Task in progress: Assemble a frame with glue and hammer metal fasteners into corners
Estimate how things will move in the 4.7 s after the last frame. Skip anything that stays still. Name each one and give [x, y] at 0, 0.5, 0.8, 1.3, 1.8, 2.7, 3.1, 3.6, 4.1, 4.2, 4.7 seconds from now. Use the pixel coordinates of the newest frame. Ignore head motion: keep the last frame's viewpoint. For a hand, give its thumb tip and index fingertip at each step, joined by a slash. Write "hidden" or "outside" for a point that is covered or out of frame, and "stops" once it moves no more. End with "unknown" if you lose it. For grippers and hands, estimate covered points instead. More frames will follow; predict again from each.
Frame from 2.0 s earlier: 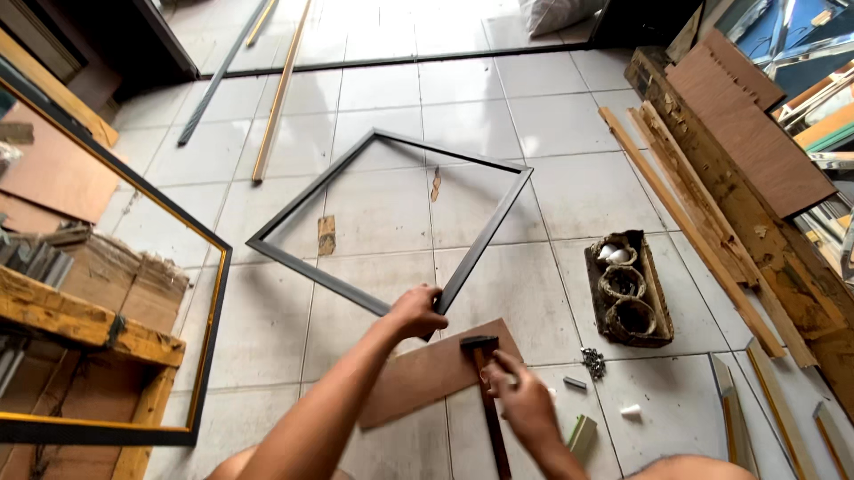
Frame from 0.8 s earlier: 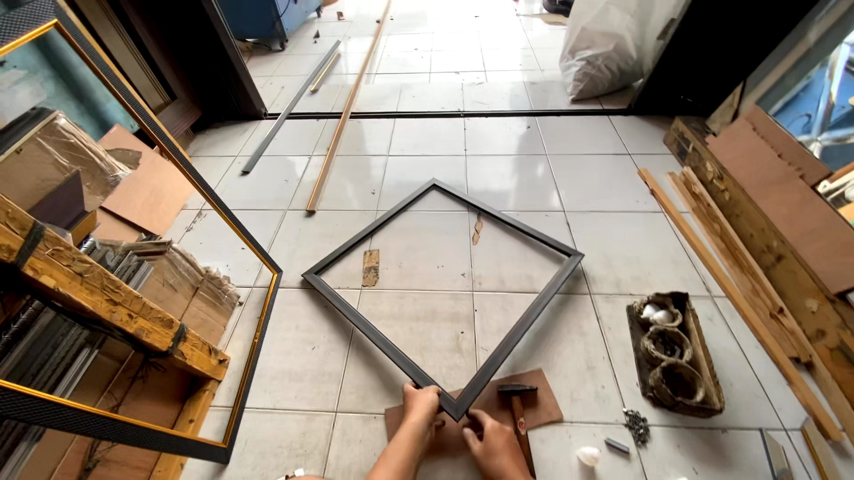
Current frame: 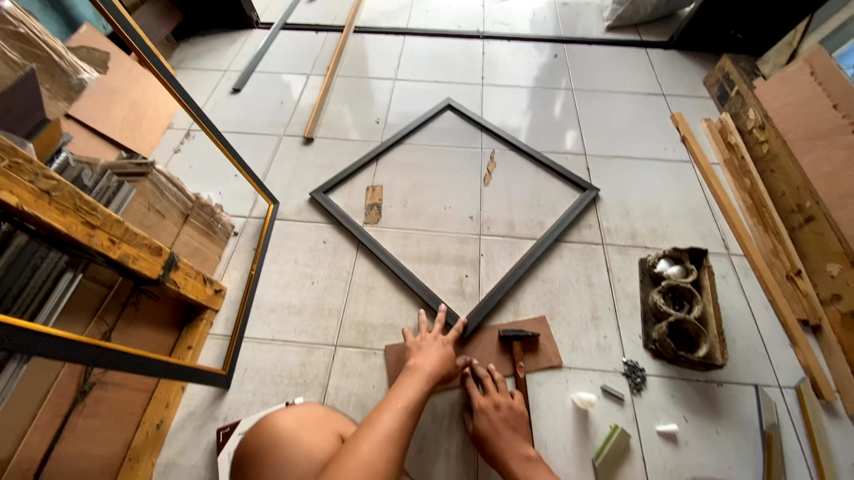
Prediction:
hammer with wooden handle: [520, 376] [520, 376] [520, 376] [520, 376] [520, 376] [520, 376] [520, 376] [520, 376] [520, 376] [520, 376] [512, 396]
small metal corner fastener: hidden hidden hidden hidden hidden hidden [466, 368] [474, 323] [462, 322] stops
left hand: [470, 358]/[464, 318] [467, 364]/[462, 326] [468, 370]/[461, 332] [464, 355]/[462, 321] [446, 348]/[455, 315] [450, 362]/[459, 317] [456, 368]/[460, 324] [462, 367]/[460, 333] stops
right hand: [468, 410]/[464, 369] [467, 403]/[464, 367] [473, 408]/[465, 376] [641, 353]/[639, 348] [627, 353]/[629, 351] [535, 347]/[535, 340] [479, 386]/[470, 378] [474, 324]/[474, 318] [465, 323]/[463, 318] [465, 324]/[463, 317] [490, 361]/[498, 340]

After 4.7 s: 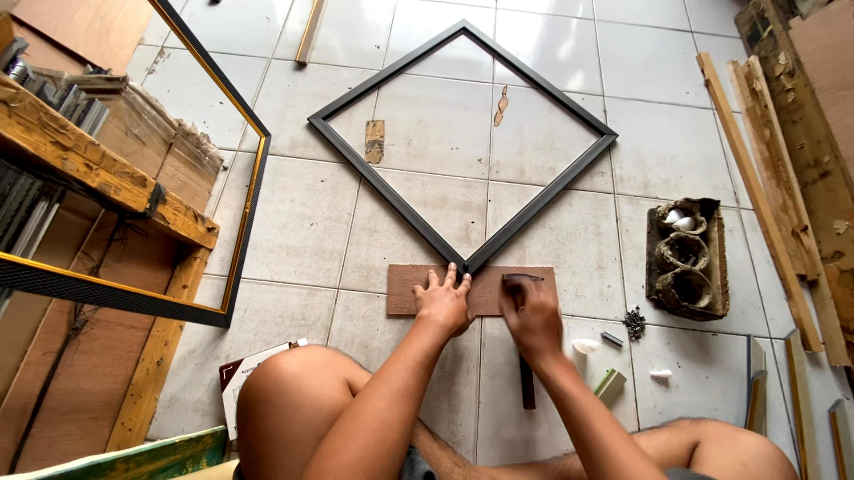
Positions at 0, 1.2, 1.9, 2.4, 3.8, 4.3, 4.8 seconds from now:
dark grey picture frame: [463, 140] [468, 146] [473, 146] [501, 157] [471, 136] stops
hammer with wooden handle: [524, 340] [503, 316] [515, 309] [532, 348] stops
left hand: [475, 315]/[467, 279] [452, 311]/[469, 276] [471, 316]/[473, 277] [469, 253]/[435, 190] [460, 309]/[470, 270] [478, 336]/[468, 293] [449, 298]/[457, 264]
right hand: [498, 307]/[507, 287] [505, 335]/[498, 293] [516, 336]/[515, 297] [641, 317]/[684, 274] [488, 259]/[489, 252] [477, 262]/[472, 254] [475, 271]/[467, 240]

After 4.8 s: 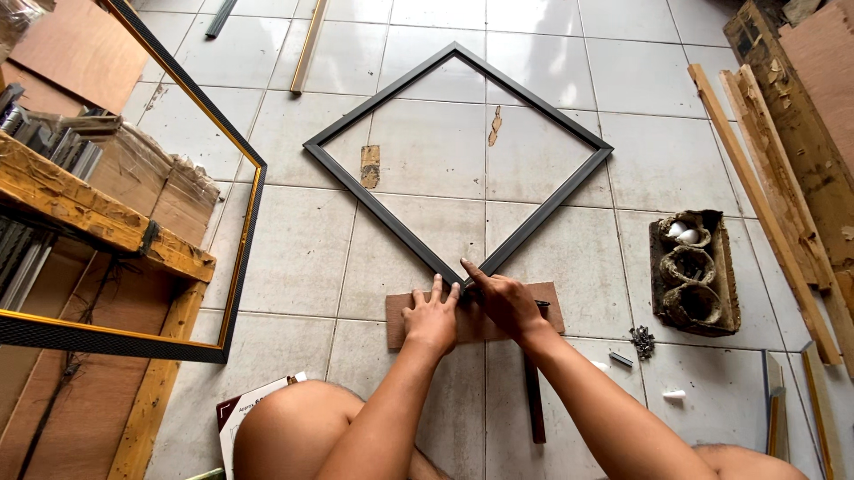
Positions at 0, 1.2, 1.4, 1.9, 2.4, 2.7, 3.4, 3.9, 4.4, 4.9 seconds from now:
dark grey picture frame: [459, 160] [459, 165] [460, 161] [458, 163] [461, 166] [467, 158] [487, 196] [493, 206] [560, 237] [482, 194]
hammer with wooden handle: [534, 373] [501, 333] [493, 331] [490, 335] [530, 364] [538, 354] [557, 360] [548, 366] stops
left hand: [447, 324]/[455, 287] [438, 320]/[452, 284] [438, 321]/[451, 283] [438, 316]/[449, 283] [451, 326]/[454, 282] [484, 307]/[475, 272] [467, 307]/[441, 305] [452, 311]/[424, 311] [442, 307]/[432, 286] [456, 270]/[456, 267]
right hand: [474, 293]/[464, 262] [502, 349]/[498, 311] [499, 349]/[487, 311] [502, 350]/[486, 305] [523, 358]/[513, 349] [530, 387]/[546, 347] [547, 348]/[532, 347] [722, 328]/[760, 325] [762, 290]/[726, 306] [531, 292]/[526, 291]

